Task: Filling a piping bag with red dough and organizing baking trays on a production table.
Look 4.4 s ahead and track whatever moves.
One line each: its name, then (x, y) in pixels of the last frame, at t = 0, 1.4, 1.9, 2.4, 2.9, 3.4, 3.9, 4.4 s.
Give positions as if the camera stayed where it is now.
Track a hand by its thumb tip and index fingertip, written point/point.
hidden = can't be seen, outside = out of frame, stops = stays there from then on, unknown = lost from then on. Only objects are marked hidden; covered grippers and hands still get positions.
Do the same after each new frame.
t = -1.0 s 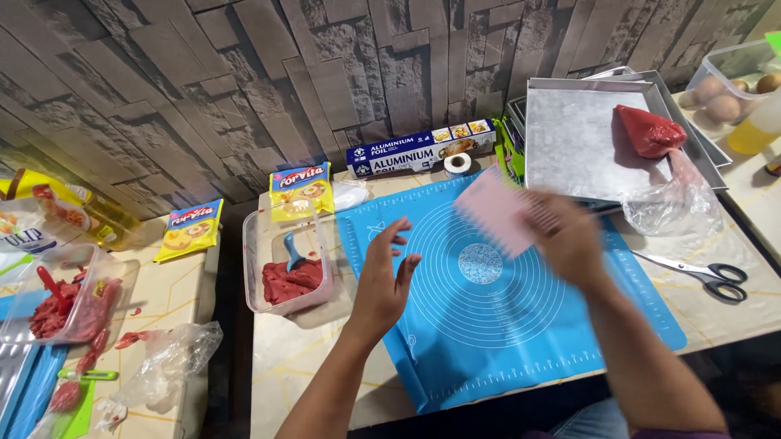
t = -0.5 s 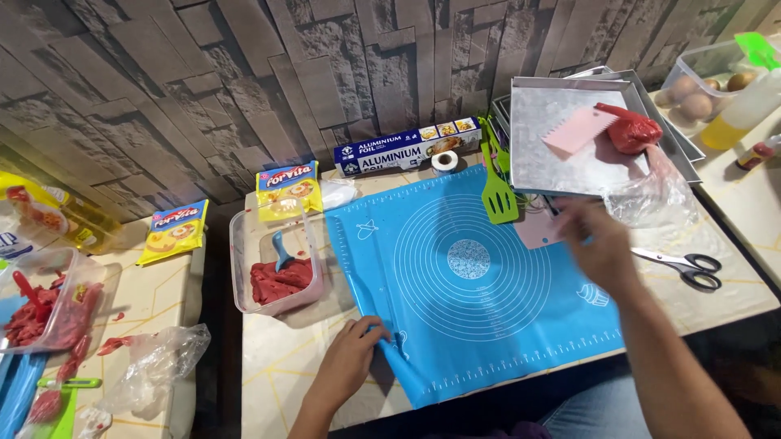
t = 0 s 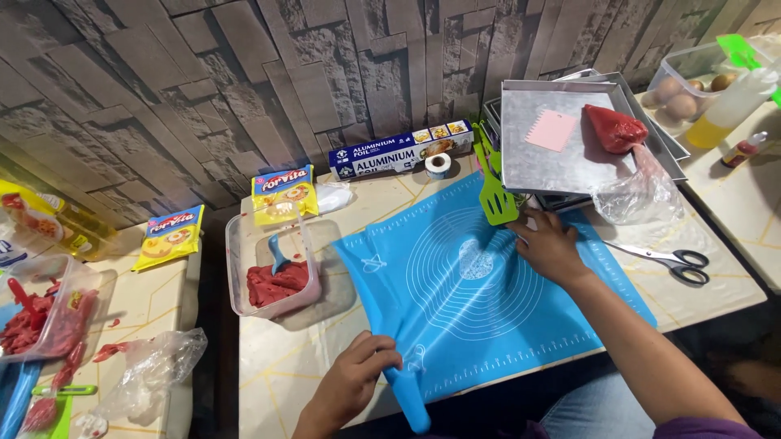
blue silicone baking mat: (476, 268) (408, 332) (395, 311) (378, 329) (375, 330) (406, 359) (568, 399) (512, 327)
green slotted spatula: (493, 189) (456, 217) (475, 202) (493, 185) (499, 228) stops
green tongs: (489, 149) (489, 149) (479, 169) (485, 175) stops
left hand: (381, 354)/(398, 363) (301, 414)/(319, 419) (250, 413)/(258, 413) (256, 415)/(272, 410) (301, 342)/(286, 318) (311, 369)/(325, 349) (419, 352)/(415, 310) (425, 412)/(420, 354)
right hand: (519, 245)/(509, 227) (428, 268)/(415, 249) (468, 218)/(465, 208) (491, 226)/(487, 223) (467, 262)/(488, 224) (543, 281)/(536, 281) (603, 347)/(577, 313) (618, 191)/(611, 192)

